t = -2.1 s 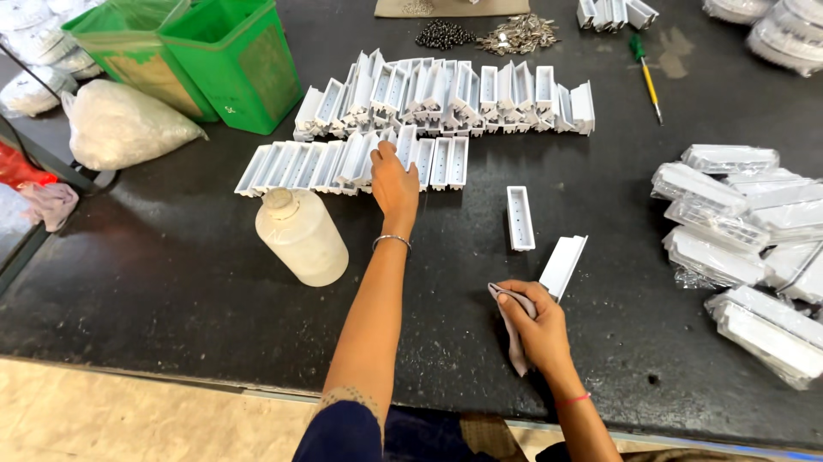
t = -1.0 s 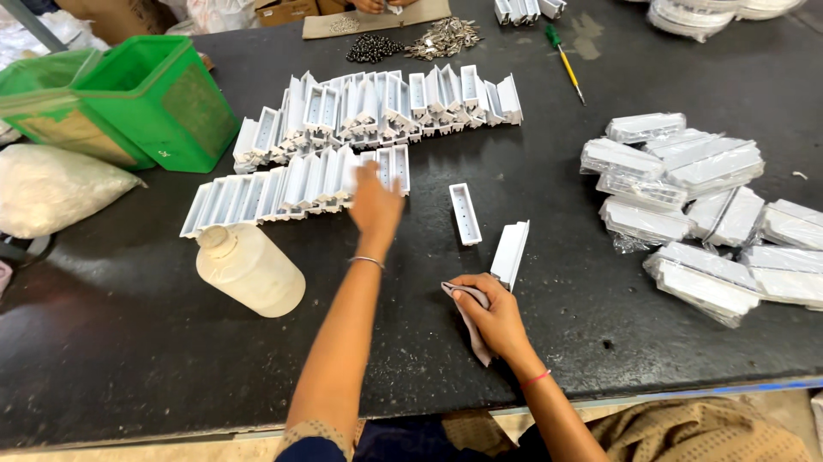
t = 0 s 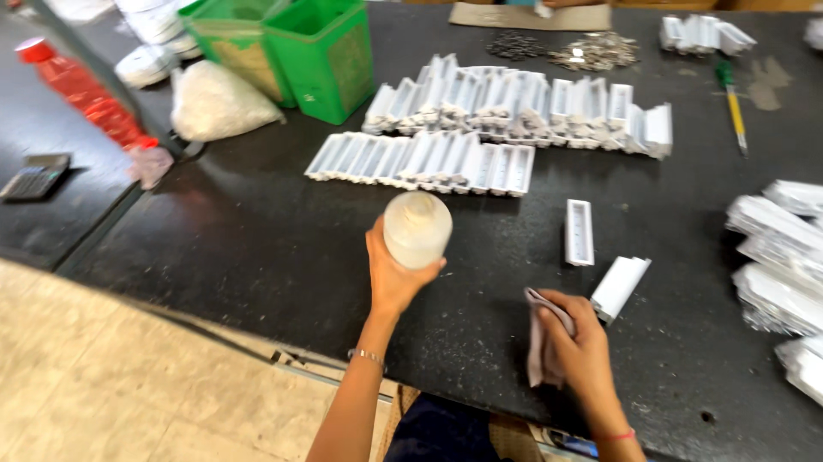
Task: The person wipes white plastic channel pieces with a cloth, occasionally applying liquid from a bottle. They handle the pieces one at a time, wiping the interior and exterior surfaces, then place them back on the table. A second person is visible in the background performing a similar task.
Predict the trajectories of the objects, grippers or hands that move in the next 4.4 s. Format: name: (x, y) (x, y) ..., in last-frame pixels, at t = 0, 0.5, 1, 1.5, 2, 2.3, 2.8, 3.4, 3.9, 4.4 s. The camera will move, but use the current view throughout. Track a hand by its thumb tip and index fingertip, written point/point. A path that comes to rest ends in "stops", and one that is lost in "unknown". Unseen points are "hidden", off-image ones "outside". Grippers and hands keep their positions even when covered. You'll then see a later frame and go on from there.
translucent plastic bottle: (417, 231) (513, 287) (535, 289) (590, 258) (605, 307) (506, 275) (342, 209) stops
grey cloth: (543, 334) (573, 305) (585, 314) (592, 329) (663, 336) (653, 345) (676, 338) (667, 336) (676, 341) (618, 292)
white plastic channel piece: (579, 232) (579, 232) (579, 232) (579, 232) (579, 232) (579, 232) (579, 232) (582, 237) (530, 237) (539, 238)
left hand: (441, 261)/(388, 213) (500, 318)/(488, 252) (509, 316)/(513, 252) (569, 268)/(626, 235) (556, 336)/(586, 261) (510, 306)/(477, 239) (370, 225)/(311, 215) (589, 224)/(550, 218) (518, 222)/(534, 222) (537, 221)/(558, 210)
right hand: (545, 307)/(546, 289) (558, 298)/(565, 277) (566, 315)/(578, 289) (614, 304)/(604, 288) (645, 328)/(652, 311) (652, 324)/(642, 308) (697, 317)/(689, 300) (684, 318)/(675, 301) (697, 324)/(688, 307) (626, 276)/(624, 266)

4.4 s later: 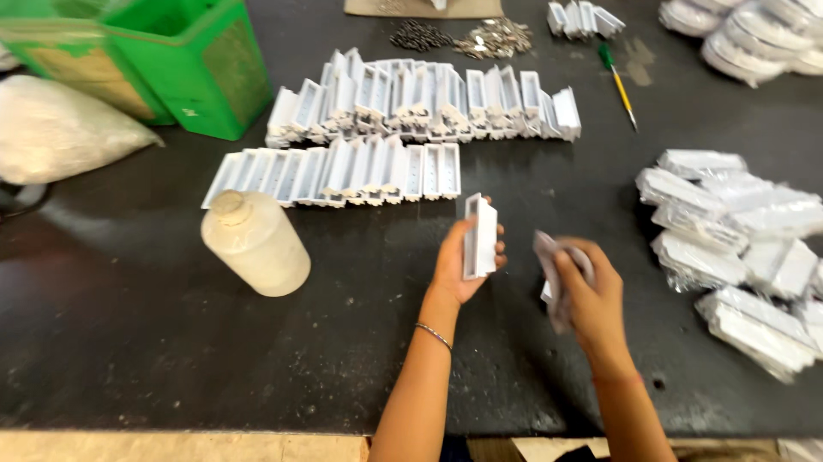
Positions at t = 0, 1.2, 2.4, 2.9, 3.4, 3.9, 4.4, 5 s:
grey cloth: (557, 275) (491, 307) (479, 327) (520, 341) (546, 307) (534, 248) (497, 272) (513, 239)
white plastic channel piece: (480, 237) (478, 243) (488, 254) (487, 247) (483, 248) (491, 254) (494, 255) (500, 259)
left hand: (471, 216)/(489, 201) (465, 212)/(493, 200) (473, 219)/(506, 208) (467, 217)/(492, 206) (474, 219)/(498, 214) (483, 219)/(504, 234) (486, 221)/(499, 220) (488, 222)/(504, 218)
right hand: (562, 258)/(558, 249) (487, 308)/(474, 286) (480, 332)/(467, 313) (515, 321)/(509, 310) (545, 286)/(543, 273) (530, 239)/(530, 222) (497, 278)/(484, 253) (506, 240)/(501, 225)

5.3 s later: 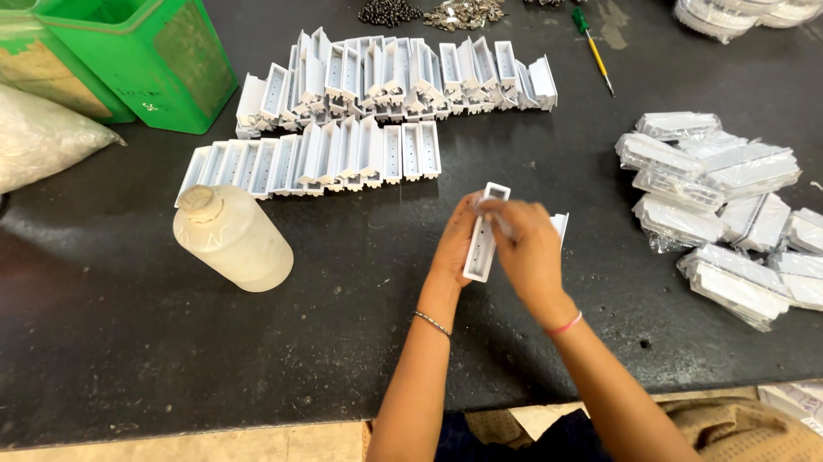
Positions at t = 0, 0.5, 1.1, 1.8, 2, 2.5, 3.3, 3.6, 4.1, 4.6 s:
grey cloth: (498, 222) (474, 275) (507, 210) (506, 220) (492, 262) (489, 270) (518, 234) (525, 205) (515, 211) (480, 279)
white plastic channel piece: (485, 232) (482, 228) (482, 231) (478, 229) (471, 225) (453, 218) (490, 231) (495, 234) (497, 234) (479, 226)
left hand: (473, 199)/(487, 195) (471, 197)/(484, 194) (465, 197)/(480, 193) (462, 195)/(476, 191) (451, 194)/(467, 190) (424, 194)/(436, 187) (467, 198)/(482, 189) (475, 197)/(493, 193) (479, 199)/(494, 196) (461, 196)/(476, 192)
right hand: (490, 224)/(482, 208) (485, 287)/(466, 271) (512, 220)/(495, 202) (502, 215)/(490, 203) (491, 262)/(479, 247) (479, 268)/(477, 254) (509, 232)/(506, 213) (516, 206)/(514, 184) (509, 211)/(501, 187) (491, 292)/(471, 278)

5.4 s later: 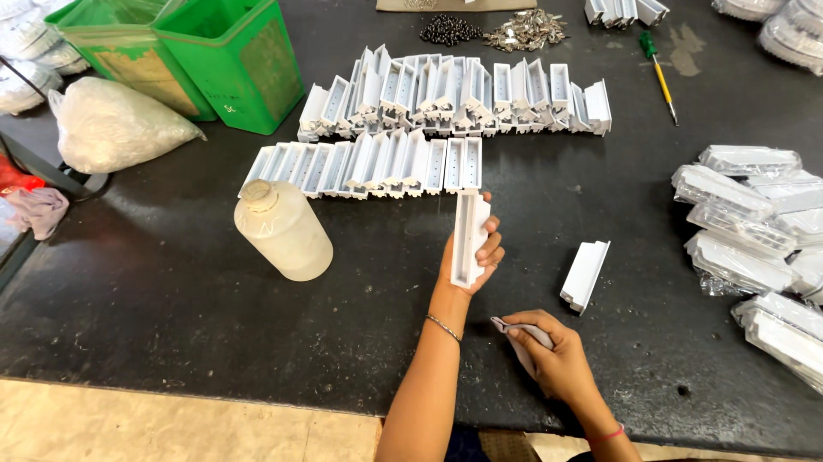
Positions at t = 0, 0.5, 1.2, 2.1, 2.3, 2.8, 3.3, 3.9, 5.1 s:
grey cloth: (522, 340) (527, 338) (524, 230) (545, 330) (543, 331) (542, 328) (541, 327) (533, 326) (532, 321)
white plastic channel piece: (469, 239) (489, 243) (506, 251) (486, 236) (481, 235) (470, 242) (463, 238) (460, 217) (435, 153)
left hand: (472, 216)/(487, 199) (480, 213)/(486, 215) (508, 223)/(499, 214) (463, 208)/(487, 213) (490, 217)/(484, 217) (484, 241)/(462, 217) (473, 259)/(441, 235) (455, 223)/(437, 216) (452, 154)/(448, 143)
right hand: (513, 333)/(506, 324) (518, 328)/(512, 318) (527, 236)/(520, 218) (539, 313)/(535, 303) (537, 314)/(533, 304) (538, 314)/(533, 304) (533, 311)/(531, 302) (528, 309)/(525, 300) (526, 306)/(520, 297)

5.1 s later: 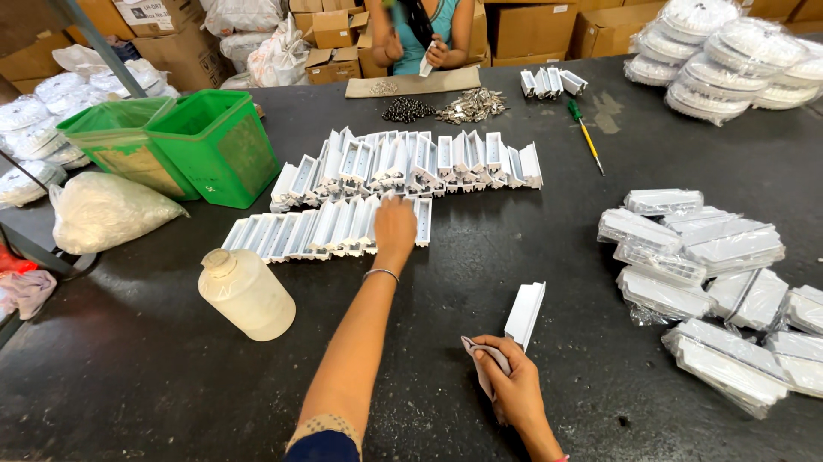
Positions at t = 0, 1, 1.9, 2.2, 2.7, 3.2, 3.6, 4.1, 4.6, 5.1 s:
grey cloth: (487, 366) (496, 363) (554, 363) (542, 365) (495, 265) (487, 284) (467, 335) (513, 286) (471, 332) (476, 331)
white plastic channel piece: (523, 316) (523, 316) (491, 295) (457, 283) (468, 300) (469, 303) (467, 299) (467, 300) (460, 294) (461, 295)
left hand: (411, 215)/(407, 206) (424, 249)/(418, 246) (500, 285)/(498, 274) (448, 265)/(469, 264) (474, 271)/(488, 262) (477, 274)/(486, 264) (471, 273)/(479, 265) (469, 270)/(486, 264) (460, 269)/(475, 261) (456, 269)/(468, 263)
right hand: (479, 351)/(476, 343) (490, 347)/(489, 337) (564, 341)/(569, 330) (545, 341)/(548, 331) (488, 264)/(482, 249) (483, 285)/(473, 270) (465, 336)/(452, 320) (508, 284)/(494, 271) (474, 334)/(459, 317) (474, 331)/(463, 317)

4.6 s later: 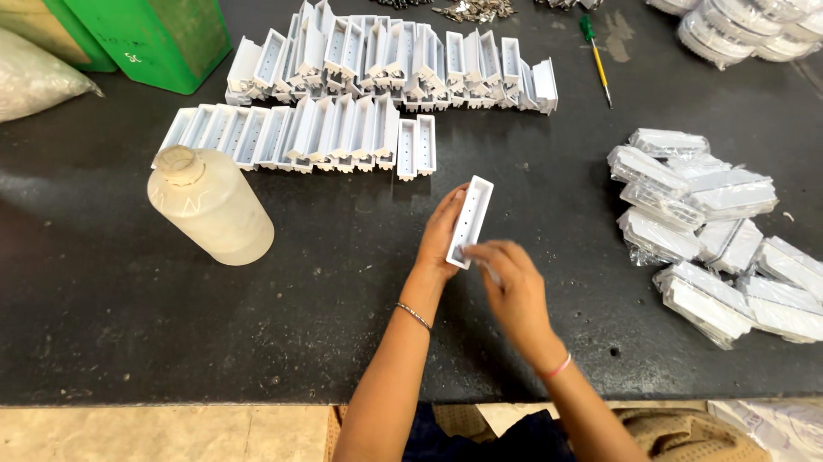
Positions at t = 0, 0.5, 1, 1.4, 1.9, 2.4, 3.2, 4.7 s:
grey cloth: (482, 264) (487, 263) (480, 289) (483, 285) (486, 271) (526, 208) (526, 218) (543, 230)
white plastic channel piece: (469, 222) (468, 223) (448, 212) (450, 214) (456, 213) (495, 232) stops
left hand: (460, 194)/(475, 186) (454, 194)/(466, 188) (425, 192)/(427, 175) (429, 190)/(432, 174) (431, 187)/(439, 173) (478, 198)/(488, 187) (491, 206)/(481, 191) (479, 200)/(488, 192)
right hand: (485, 266)/(472, 248) (484, 262)/(474, 248) (471, 259)/(470, 253) (474, 261)/(474, 253) (475, 261)/(474, 249) (518, 200)/(520, 191) (521, 202)/(514, 184) (541, 196)/(535, 187)

